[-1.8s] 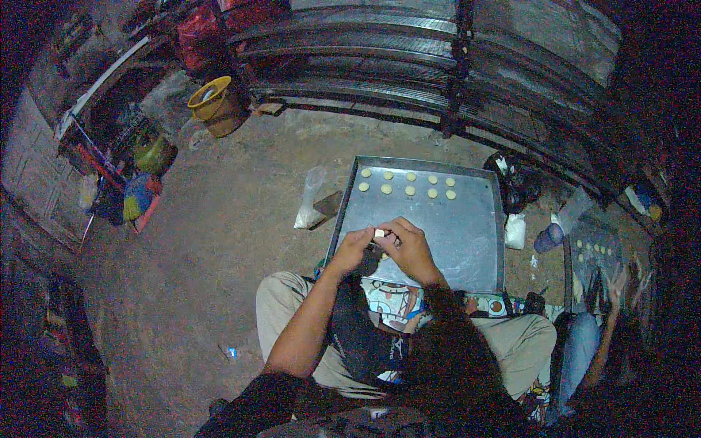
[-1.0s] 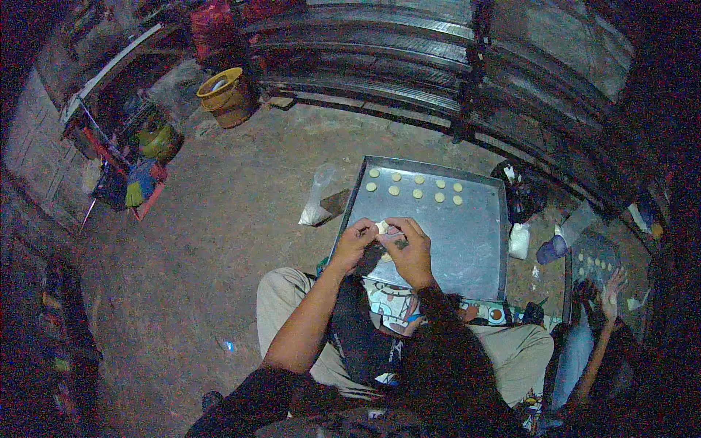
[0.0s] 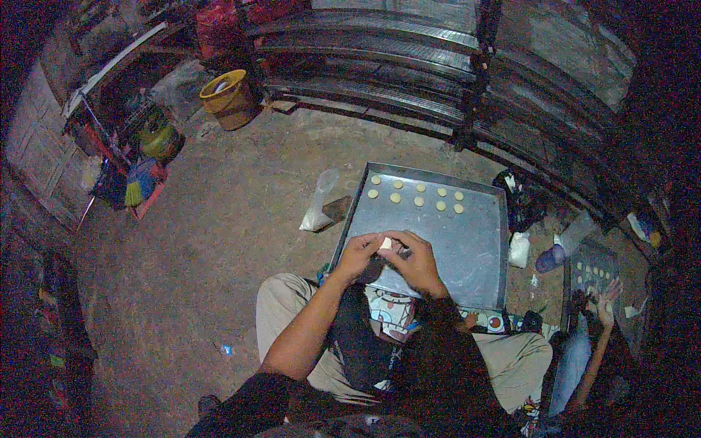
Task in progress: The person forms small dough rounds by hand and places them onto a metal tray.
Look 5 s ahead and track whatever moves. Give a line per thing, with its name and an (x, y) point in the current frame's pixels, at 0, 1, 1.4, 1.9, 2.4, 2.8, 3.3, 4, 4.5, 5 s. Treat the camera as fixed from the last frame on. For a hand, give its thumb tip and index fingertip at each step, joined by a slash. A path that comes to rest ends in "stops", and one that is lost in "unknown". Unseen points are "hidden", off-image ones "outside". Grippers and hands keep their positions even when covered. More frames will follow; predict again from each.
right hand: (383, 254)/(388, 236) (394, 255)/(398, 244) (389, 252)/(395, 242) (397, 240)/(400, 240) (394, 240)/(392, 237) (395, 244)/(394, 232) (393, 244)/(391, 240) (387, 247)/(390, 236) (396, 239)/(394, 235) (395, 238)/(391, 234)

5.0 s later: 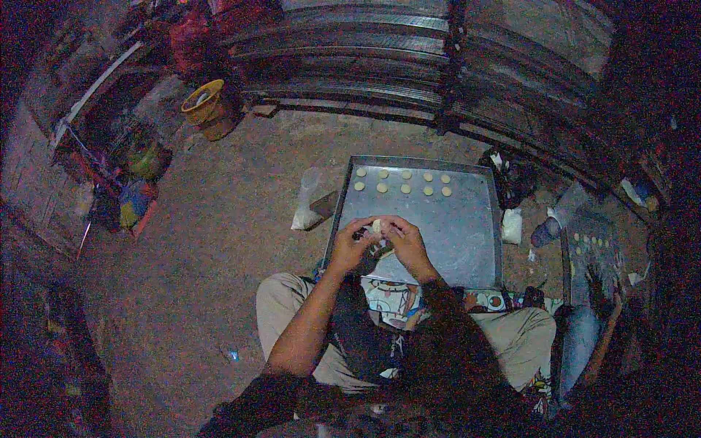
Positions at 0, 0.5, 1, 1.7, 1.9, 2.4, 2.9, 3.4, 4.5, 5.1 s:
small pale dough piece: (377, 226) (380, 234) (381, 250) (389, 231) (398, 222) (410, 209) hidden hidden hidden hidden
left hand: (378, 236)/(376, 220) (380, 244)/(379, 231) (378, 255)/(380, 246) (375, 248)/(372, 240) (344, 245)/(336, 233) (354, 224)/(364, 218) (373, 218)/(403, 216) (349, 221)/(384, 211) (367, 235)/(391, 225) (355, 235)/(374, 224)
right hand: (384, 227)/(381, 223) (389, 237)/(387, 233) (384, 262)/(385, 244) (377, 229)/(373, 226) (359, 220)/(358, 217) (411, 199)/(401, 195) (417, 196)/(415, 207) (369, 233)/(378, 200) (367, 239)/(371, 214) (353, 262)/(352, 227)

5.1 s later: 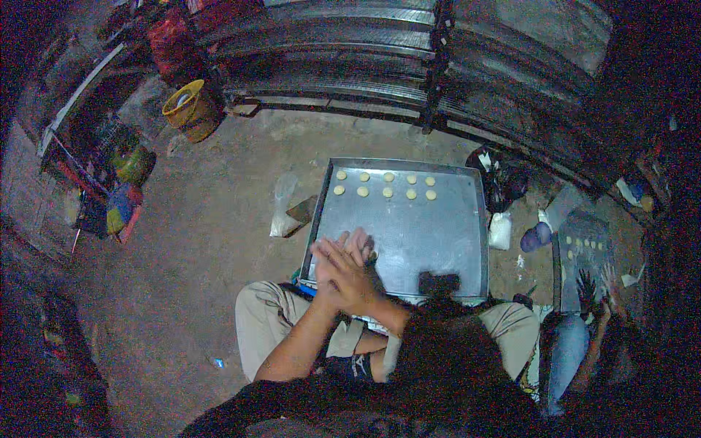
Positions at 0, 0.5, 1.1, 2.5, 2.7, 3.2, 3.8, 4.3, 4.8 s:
small pale dough piece: hidden hidden (363, 266) (366, 277) (363, 266) (339, 253) (340, 256) (343, 256) (347, 256)
left hand: (329, 247)/(349, 233) (324, 252)/(348, 240) (328, 241)/(368, 226) (339, 244)/(372, 224) (340, 240)/(370, 219) (296, 227)/(333, 205) (304, 224)/(345, 204) (330, 228)/(370, 211) (313, 227)/(348, 213)
right hand: (328, 277)/(324, 242) (329, 270)/(329, 242) (361, 236)/(372, 206) (374, 229)/(373, 218) (382, 219)/(378, 214) (348, 243)/(349, 212) (347, 232)/(346, 217) (352, 233)/(360, 204) (348, 262)/(346, 246)

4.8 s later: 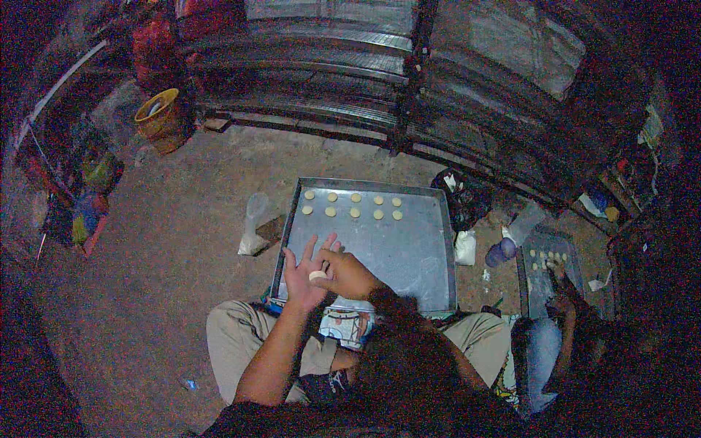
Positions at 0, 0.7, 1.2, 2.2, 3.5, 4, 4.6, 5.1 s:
small pale dough piece: (318, 276) (421, 219) (413, 207) stops
pale dough lump: hidden (342, 278) (344, 274) (353, 276) (361, 263) (355, 266) (353, 258) (360, 258)
left hand: (284, 248)/(318, 235) (336, 287)/(336, 275) (344, 280)/(341, 273) (351, 284)/(348, 270) (353, 265)/(361, 265) (352, 264)/(352, 268) (348, 261)/(350, 265) (352, 264)/(356, 271)
right hand: (319, 282)/(317, 266) (421, 219)/(427, 219) (412, 205)/(420, 199) (415, 215)/(417, 205) (364, 268)/(361, 259) (357, 270)/(356, 264) (356, 266)/(354, 249) (361, 264)/(359, 255)

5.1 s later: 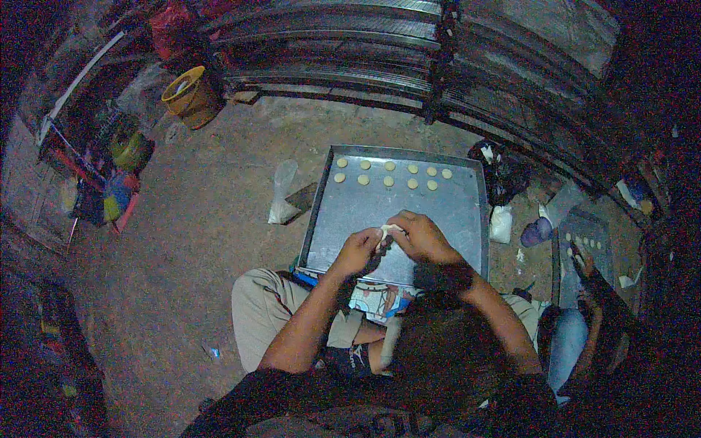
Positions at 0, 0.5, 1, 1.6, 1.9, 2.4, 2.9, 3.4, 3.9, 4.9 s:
pale dough lump: (390, 230) (383, 237) (425, 211) (388, 224) (384, 232) (387, 230) (383, 229) (385, 230) (378, 231) (383, 234)
left hand: (382, 236)/(386, 243) (381, 236)/(380, 235) (367, 236)/(368, 239) (385, 237)/(383, 222) (390, 244)/(384, 229) (391, 244)/(388, 232) (381, 234)/(381, 218) (374, 231)/(381, 231) (369, 226)/(379, 232) (375, 236)/(379, 236)
right hand: (391, 236)/(389, 227) (387, 242)/(393, 237) (423, 203)/(417, 213) (394, 224)/(386, 223) (388, 232)/(378, 231) (388, 233)/(385, 228) (386, 231)/(381, 239) (378, 240)/(385, 225) (382, 231)/(385, 232) (383, 244)/(382, 225)

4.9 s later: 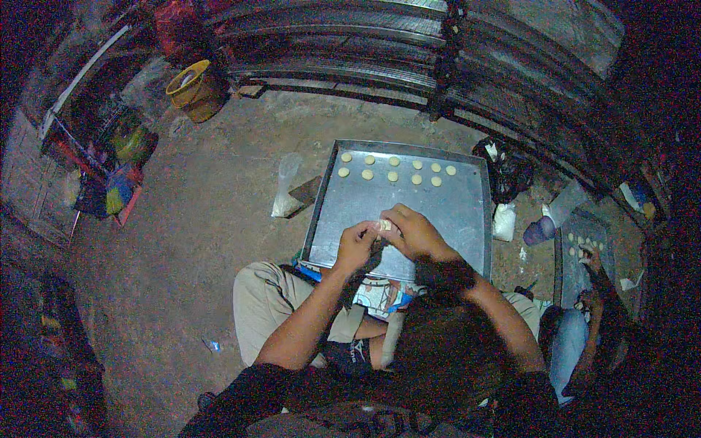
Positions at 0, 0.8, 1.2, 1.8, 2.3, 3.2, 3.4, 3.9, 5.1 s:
pale dough lump: (386, 226) (376, 226) (382, 241) (381, 232) (382, 229) (380, 223) (387, 225) (387, 225) (381, 220)
right hand: (385, 235)/(384, 216) (385, 232)/(384, 214) (382, 254)/(384, 234) (381, 244)/(381, 225) (383, 243)/(384, 222) (382, 231)/(387, 218) (385, 229)/(391, 222) (387, 218)/(386, 227) (380, 226)/(383, 221)

